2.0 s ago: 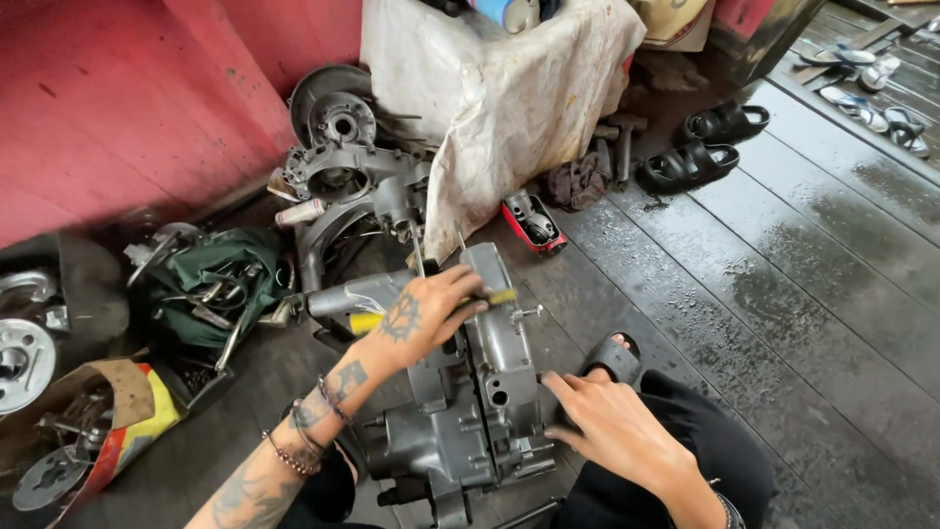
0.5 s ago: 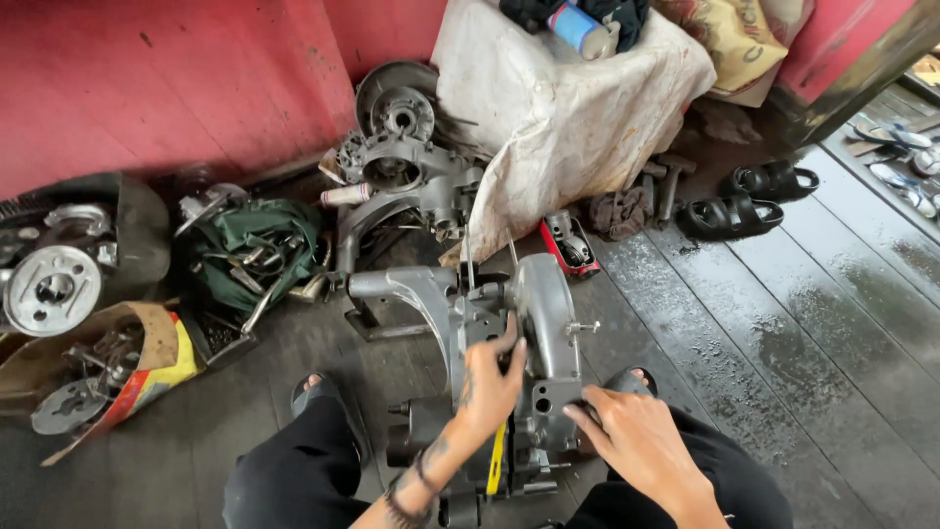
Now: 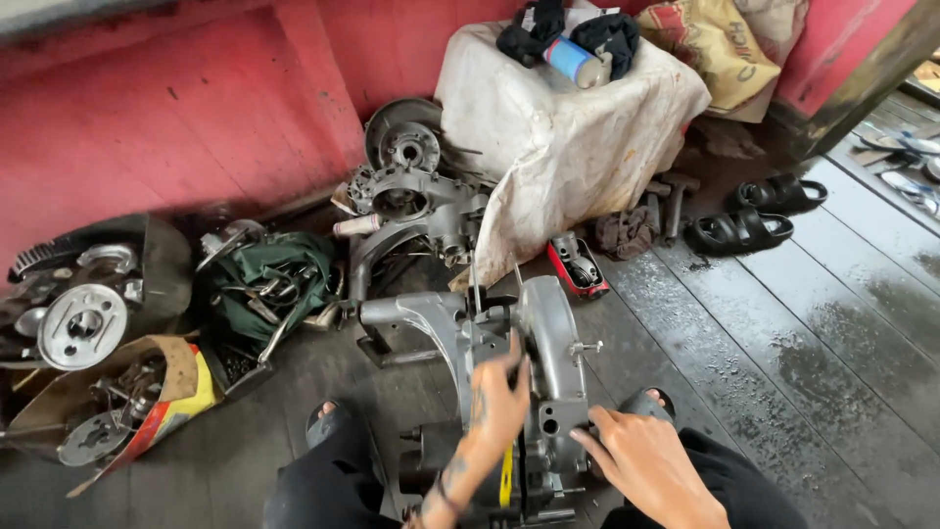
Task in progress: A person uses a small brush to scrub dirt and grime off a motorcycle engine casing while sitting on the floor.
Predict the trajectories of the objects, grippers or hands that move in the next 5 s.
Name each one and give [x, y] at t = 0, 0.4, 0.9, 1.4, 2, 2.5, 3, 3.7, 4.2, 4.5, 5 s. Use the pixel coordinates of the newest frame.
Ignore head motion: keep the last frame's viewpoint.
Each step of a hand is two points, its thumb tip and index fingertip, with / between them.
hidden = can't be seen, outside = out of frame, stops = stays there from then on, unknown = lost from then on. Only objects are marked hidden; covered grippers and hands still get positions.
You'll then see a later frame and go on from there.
yellow-handled wire brush: [513, 420] [504, 427] [504, 405] [508, 445] [503, 396] [502, 422] [507, 445] [500, 404] [502, 406] [497, 401] [496, 369]
left hand: [523, 368]/[515, 347] [525, 373]/[516, 350] [520, 348]/[510, 330] [524, 372]/[515, 352] [520, 341]/[512, 326] [522, 358]/[513, 337] [526, 374]/[516, 353] [517, 345]/[509, 322] [528, 348]/[523, 324] [525, 344]/[520, 317] [519, 324]/[511, 302]
right hand: [583, 438]/[607, 439] [583, 452]/[605, 440] [582, 450]/[601, 434] [582, 453]/[602, 442] stops

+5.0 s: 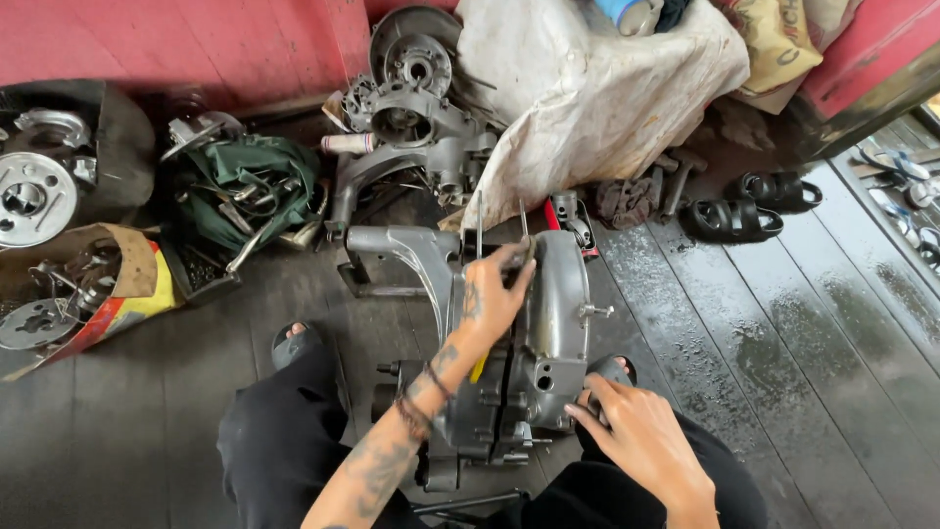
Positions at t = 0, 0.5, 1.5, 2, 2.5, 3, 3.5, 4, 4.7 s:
yellow-handled wire brush: [499, 316] [498, 334] [496, 406] [494, 361] [487, 373] [516, 359] [636, 329] [552, 227] [538, 229]
left hand: [530, 273]/[525, 250] [527, 286]/[521, 263] [526, 361]/[524, 337] [539, 337]/[544, 317] [523, 344]/[527, 323] [553, 338]/[559, 317] [557, 263]/[543, 233] [504, 291]/[490, 271] [512, 304]/[504, 279]
right hand: [573, 414]/[594, 406] [574, 417]/[592, 411] [577, 417]/[594, 405] [574, 415]/[594, 407] [576, 414]/[598, 411] [607, 393]/[609, 358] [592, 313]/[581, 299] [560, 188]/[541, 218] [551, 166]/[529, 201]

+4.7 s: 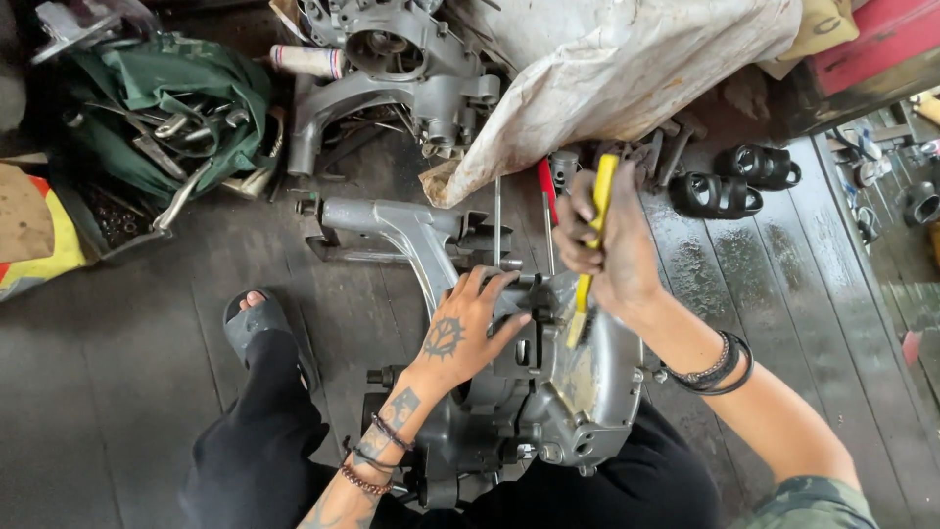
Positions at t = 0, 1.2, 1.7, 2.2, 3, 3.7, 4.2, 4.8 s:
yellow-handled wire brush: [592, 250] [580, 264] [586, 263] [596, 255] [575, 261] [564, 274] [580, 248] [559, 284]
right hand: [629, 164]/[585, 206] [603, 195]/[579, 250] [622, 190]/[589, 245] [630, 185]/[598, 241] [588, 194]/[570, 250] [597, 195]/[568, 255] [615, 184]/[587, 232] [584, 206]/[562, 264]

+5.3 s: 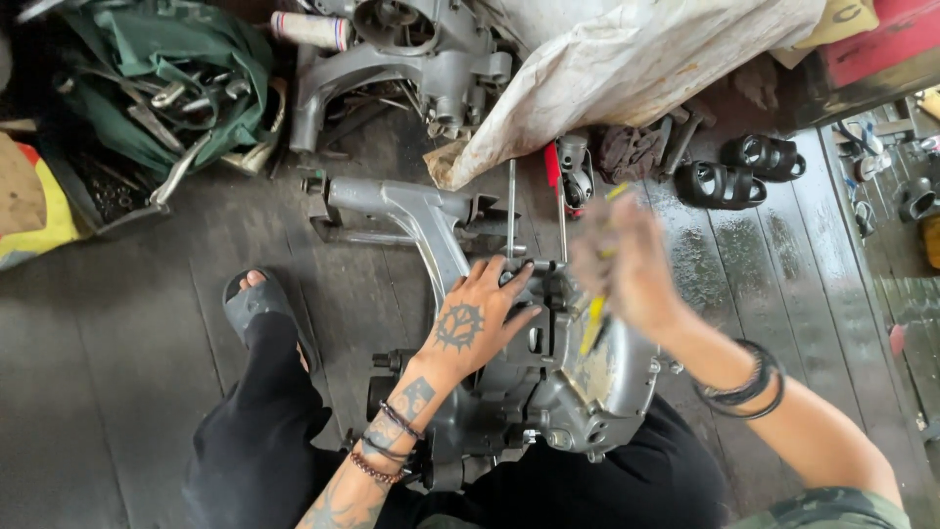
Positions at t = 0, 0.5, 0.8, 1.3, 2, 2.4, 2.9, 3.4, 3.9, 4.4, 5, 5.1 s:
yellow-handled wire brush: [604, 272] [614, 279] [599, 280] [630, 235] [592, 257] [631, 224] [645, 261] [680, 287] [637, 270] [615, 266] [557, 272] [548, 283]
left hand: [534, 306]/[529, 265] [532, 307]/[528, 268] [535, 306]/[530, 266] [533, 307]/[528, 266] [537, 307]/[531, 266] [535, 306]/[530, 266] [536, 308]/[528, 267] [529, 306]/[523, 264] [529, 302]/[524, 265] [581, 344]/[569, 301] [582, 341]/[561, 337] [572, 347]/[559, 339]
right hand: [657, 178]/[616, 236] [647, 203]/[612, 254] [641, 192]/[605, 249] [678, 164]/[632, 221] [607, 146]/[594, 216] [663, 128]/[631, 198] [679, 181]/[635, 241] [722, 205]/[686, 260] [676, 191]/[636, 244] [651, 188]/[615, 239] [694, 330]/[666, 298] [647, 357]/[632, 328]

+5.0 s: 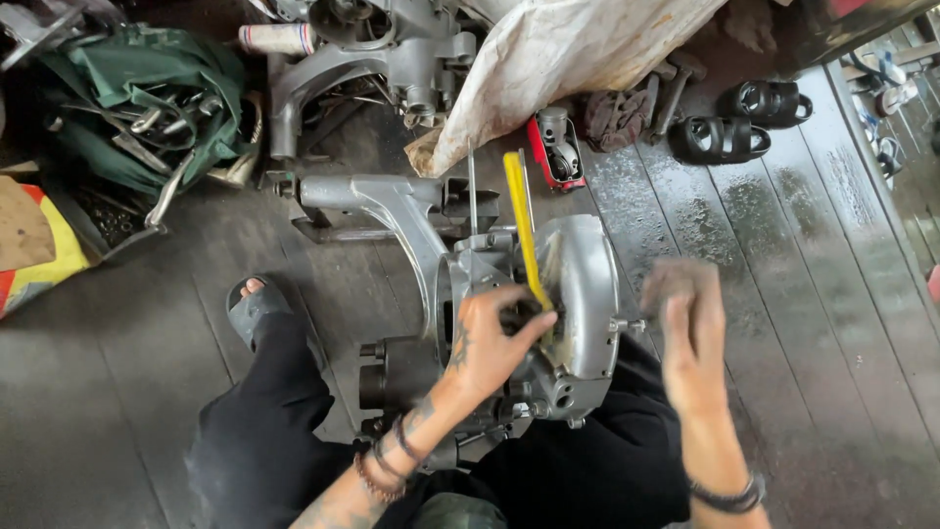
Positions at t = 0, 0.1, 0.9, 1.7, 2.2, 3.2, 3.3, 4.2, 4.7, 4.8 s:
yellow-handled wire brush: [529, 250] [522, 262] [532, 255] [537, 290] [546, 225] [539, 234] [535, 197] [536, 213] [539, 244] [540, 245]
left hand: [559, 314]/[541, 313] [550, 322]/[539, 315] [551, 323]/[537, 303] [551, 352]/[545, 327] [556, 320]/[546, 295] [548, 313]/[538, 294] [543, 288]/[536, 272] [548, 299]/[539, 278] [550, 319]/[541, 299] [548, 322]/[541, 302]
right hand: [661, 290]/[640, 263] [627, 324]/[616, 298] [613, 327]/[597, 322] [611, 326]/[589, 313] [612, 328]/[586, 338] [616, 324]/[584, 328] [617, 323]/[584, 328] [612, 324]/[587, 342] stops

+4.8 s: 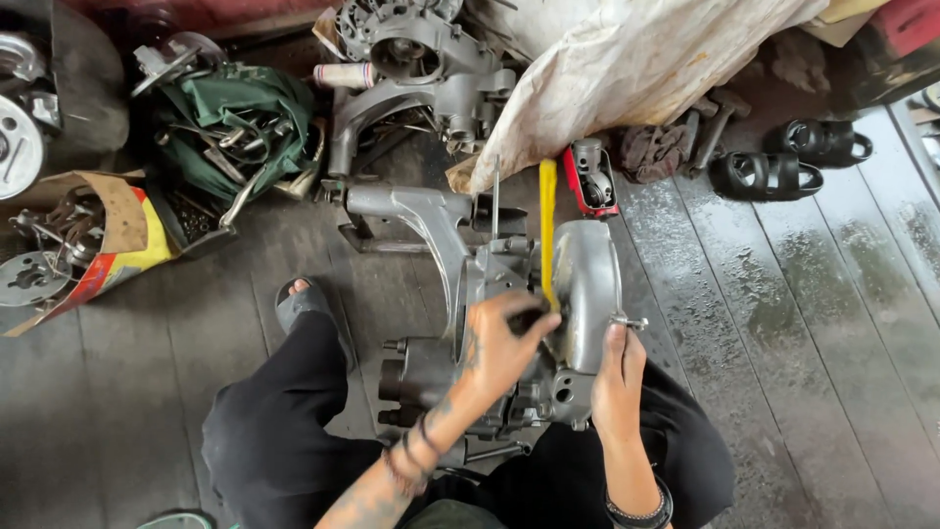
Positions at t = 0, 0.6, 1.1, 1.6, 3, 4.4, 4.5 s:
yellow-handled wire brush: [548, 250] [513, 183] [402, 168] [467, 330] [509, 356] [513, 344] [510, 363]
left hand: [553, 321]/[547, 302] [522, 271]/[511, 227] [442, 292]/[474, 248] [497, 317]/[479, 296] [548, 289]/[539, 268] [554, 278]/[544, 271] [551, 294]/[542, 288]
right hand: [620, 327]/[593, 345] [605, 329]/[584, 343] [603, 326]/[582, 342] [604, 327]/[575, 337] [606, 331]/[578, 347] [599, 336]/[585, 353] [600, 336]/[583, 346]

